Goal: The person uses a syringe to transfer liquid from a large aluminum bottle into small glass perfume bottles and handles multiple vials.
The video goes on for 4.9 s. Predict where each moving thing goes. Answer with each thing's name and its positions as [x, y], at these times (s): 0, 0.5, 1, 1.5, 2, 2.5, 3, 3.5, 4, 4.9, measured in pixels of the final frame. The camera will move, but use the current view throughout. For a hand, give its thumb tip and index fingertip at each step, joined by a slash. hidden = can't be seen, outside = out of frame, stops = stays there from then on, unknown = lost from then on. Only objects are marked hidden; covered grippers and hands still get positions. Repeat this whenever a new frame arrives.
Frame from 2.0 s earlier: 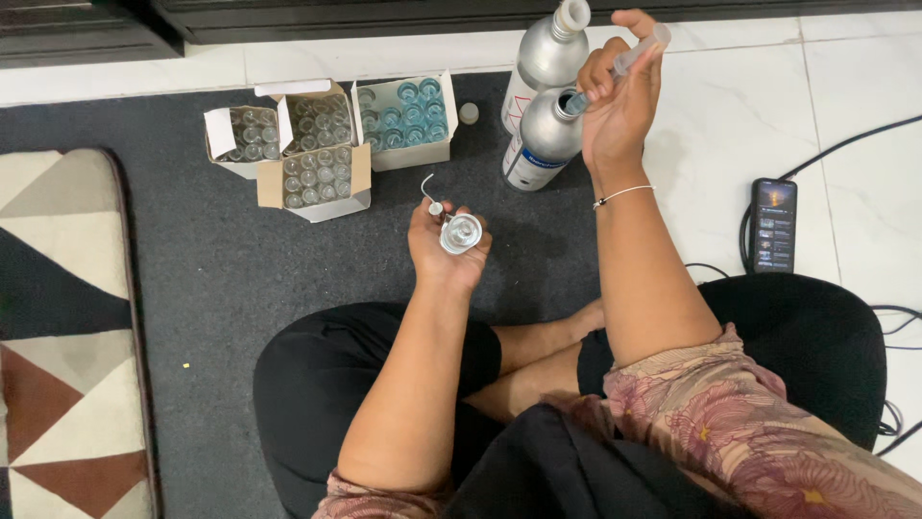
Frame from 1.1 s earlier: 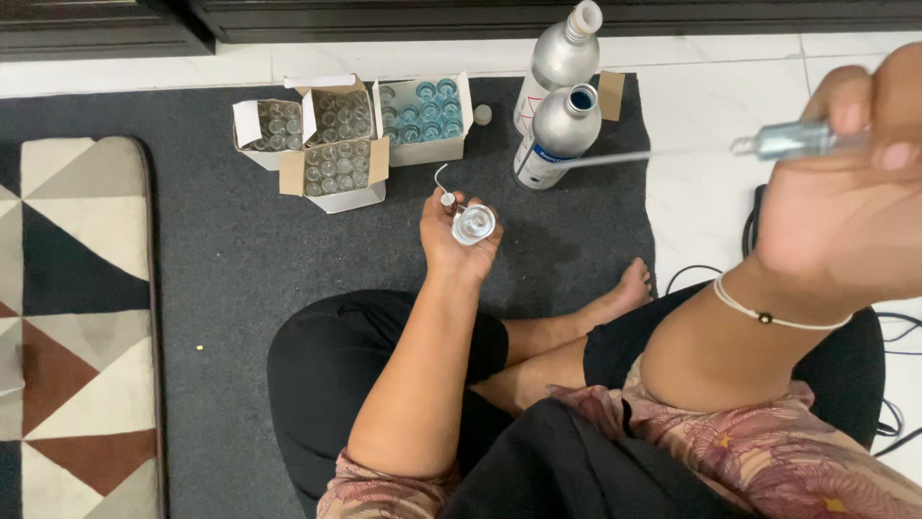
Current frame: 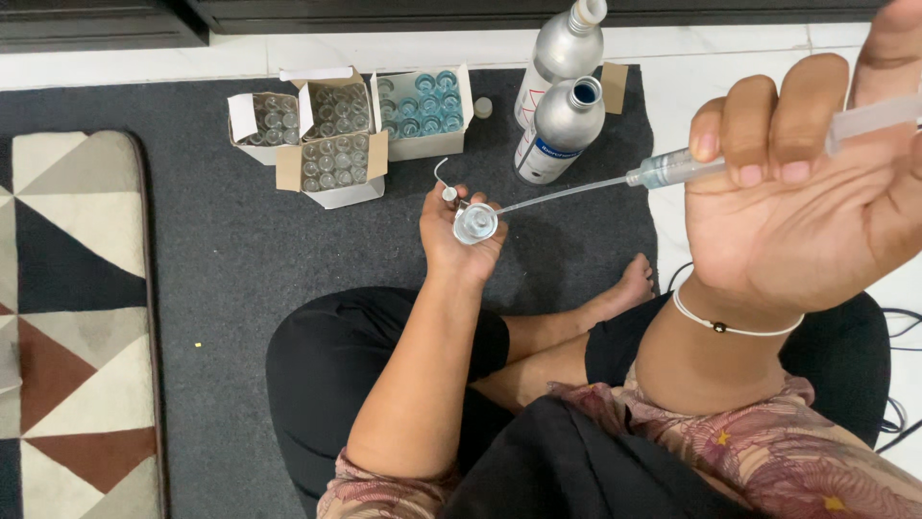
clear plastic syringe with long tube: [764, 147] [765, 148] [824, 69] [621, 69] [614, 58] [621, 53] [649, 48] [788, 92] [730, 128] [725, 123]
right hand: outside/[897, 47] outside/[896, 62] outside/[894, 86] [656, 45]/[659, 15] [633, 38]/[631, 11] [650, 29]/[629, 17] [718, 33]/outside [871, 73]/[851, 122] [867, 92]/[823, 49] [870, 103]/[811, 21]

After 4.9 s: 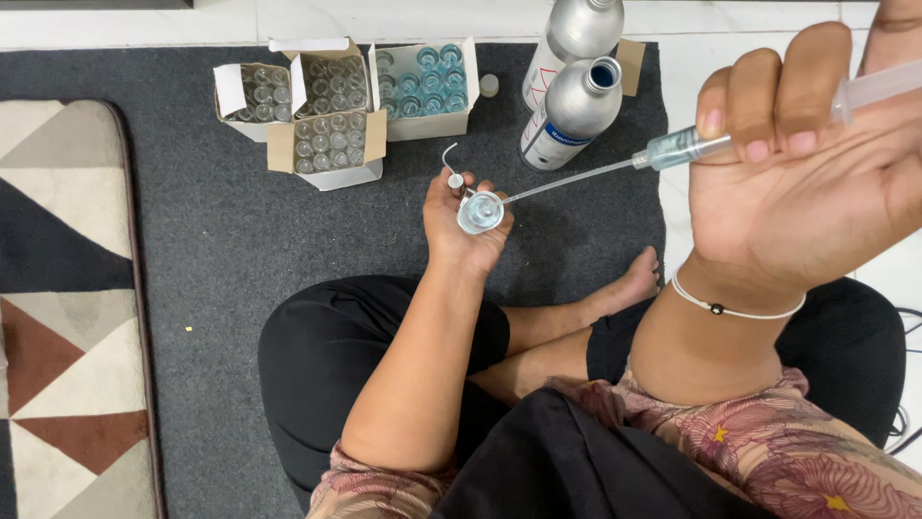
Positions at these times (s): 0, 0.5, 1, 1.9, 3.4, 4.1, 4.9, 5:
clear plastic syringe with long tube: [771, 125] [760, 136] [863, 58] [638, 40] [818, 44] [766, 191] [750, 191] [750, 191]
right hand: outside/[889, 9] outside/[891, 79] outside/[882, 44] [664, 20]/outside [913, 60]/[880, 53] [921, 179]/[883, 236] outside/[865, 227] outside/[865, 228]

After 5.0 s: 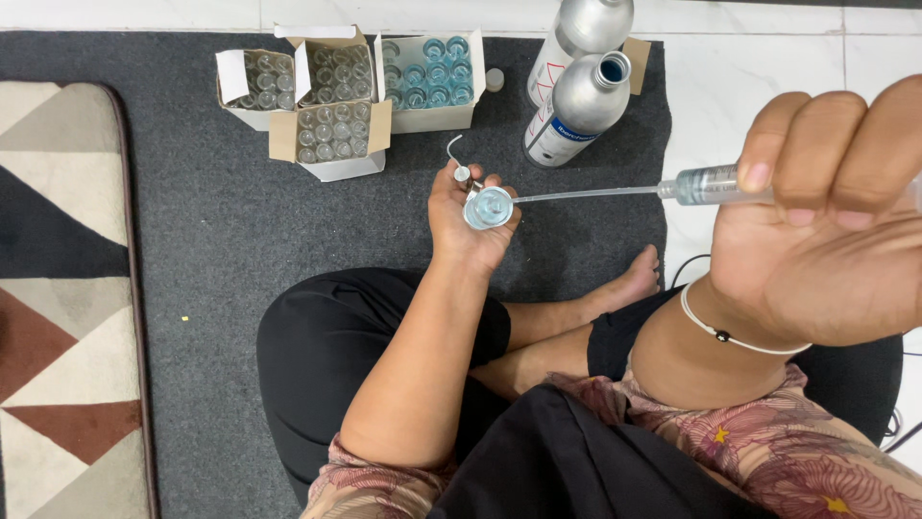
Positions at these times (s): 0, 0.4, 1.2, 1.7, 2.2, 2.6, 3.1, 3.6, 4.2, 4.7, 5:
clear plastic syringe with long tube: [764, 183] [753, 188] [773, 35] [640, 41] [642, 38] [642, 42] [749, 36] [792, 190] [732, 174] [746, 184] [842, 81]
right hand: outside/[876, 222] outside/[891, 235] [834, 32]/outside [667, 22]/outside [678, 11]/outside [688, 10]/[676, 3] [833, 39]/[810, 33] outside/[910, 244] [909, 176]/[860, 218] outside/[880, 228] outside/[868, 107]

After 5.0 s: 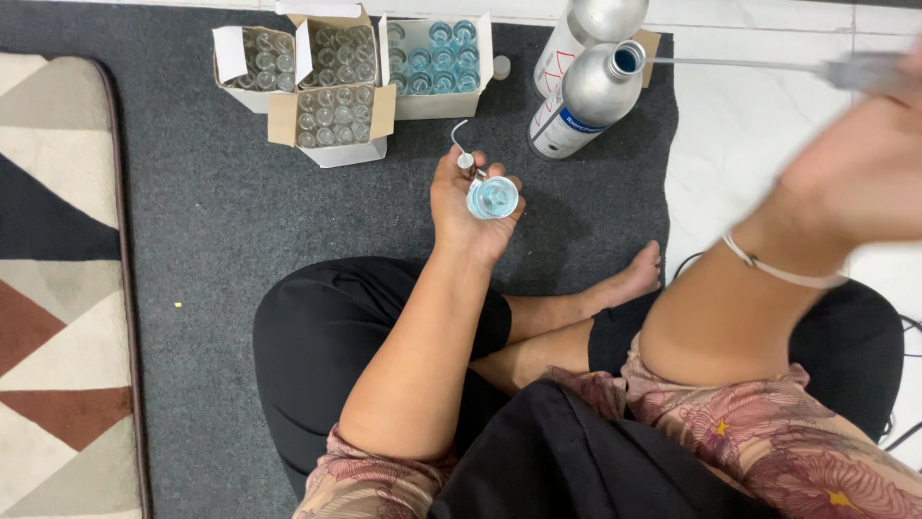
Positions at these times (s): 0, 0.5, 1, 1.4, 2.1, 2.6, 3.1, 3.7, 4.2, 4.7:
clear plastic syringe with long tube: [874, 71] [657, 34] [626, 52] stops
small glass perfume bottle: [493, 198] [491, 197] [488, 197] [480, 200] [467, 191] [467, 175] [477, 166] [484, 165] [480, 174] [481, 179]
silver spray pump with dip tube: [464, 160] [464, 159] [459, 158] [451, 162] [412, 143] [381, 139] [473, 130] [478, 144] [476, 157] [477, 165]
shiny silver bottle cap: hidden hidden hidden hidden [425, 168] [373, 173] [432, 181] [418, 183] [421, 194] [426, 195]
left hand: [458, 149]/[477, 163] [458, 146]/[476, 162] [453, 143]/[472, 163] [444, 145]/[464, 166] [384, 122]/[418, 140] [407, 117]/[392, 150] [491, 147]/[472, 95] [486, 153]/[484, 124] [486, 170]/[493, 131] [468, 161]/[497, 123]
right hand: outside/[893, 101] [667, 13]/[666, 12] [621, 68]/[605, 52] [625, 79]/[642, 12] [440, 223]/[440, 180] [442, 203]/[448, 164] [457, 181]/[468, 154] [461, 183]/[475, 169] [464, 197]/[470, 172] [463, 205]/[471, 180]

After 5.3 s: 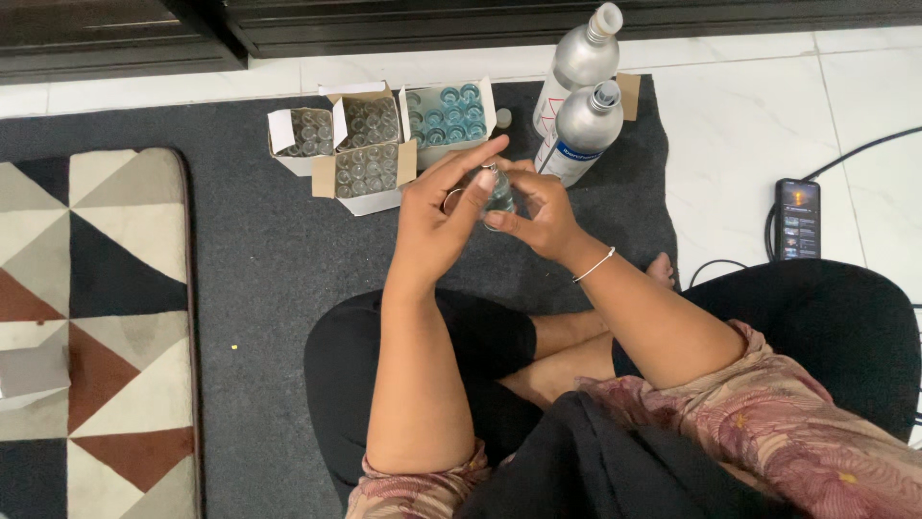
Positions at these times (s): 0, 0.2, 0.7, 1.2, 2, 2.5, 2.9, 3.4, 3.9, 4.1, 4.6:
small glass perfume bottle: [498, 195] [495, 200] [497, 192] [493, 214] [476, 216] [471, 116] [443, 99] [429, 120] hidden hidden hidden
shiny silver bottle cap: [452, 200] [451, 198] [422, 186] [448, 212] [440, 214] [443, 108] hidden hidden hidden hidden hidden
left hand: [497, 179]/[505, 143] [497, 178]/[500, 143] [408, 152]/[422, 124] [449, 190]/[468, 130] [387, 184]/[421, 154] [363, 184]/[389, 166] [380, 175]/[399, 159] [378, 175]/[392, 161] [384, 171]/[397, 159] [382, 171]/[395, 159] [397, 164]/[408, 150]
right hand: [484, 217]/[488, 197] [480, 219]/[485, 203] [483, 215]/[481, 205] [478, 235]/[480, 211] [460, 231]/[452, 214] [481, 126]/[475, 99] [454, 107]/[442, 81] [432, 120]/[424, 114] [436, 148]/[423, 134] [435, 148]/[422, 133] [476, 133]/[483, 104]

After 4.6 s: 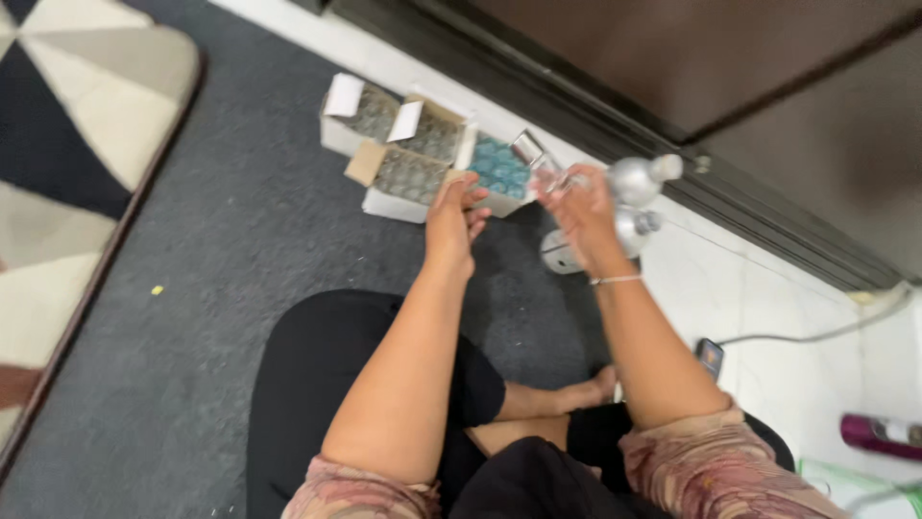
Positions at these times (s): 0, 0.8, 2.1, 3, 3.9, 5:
small glass perfume bottle: [549, 174] [556, 265] [534, 270] [533, 259] [525, 272] [526, 262]
silver cap with sprayer and tube: [527, 147] [559, 233] [536, 231] [568, 236] [482, 213] [539, 237]
left hand: [467, 182]/[476, 174] [579, 239]/[567, 199] [535, 220]/[528, 186] [580, 239]/[576, 217] [509, 203]/[483, 215] [550, 223]/[531, 232]
right hand: [551, 191]/[567, 171] [548, 254]/[545, 228] [544, 251]/[521, 263] [533, 250]/[516, 237] [510, 271]/[535, 257] [509, 262]/[527, 246]

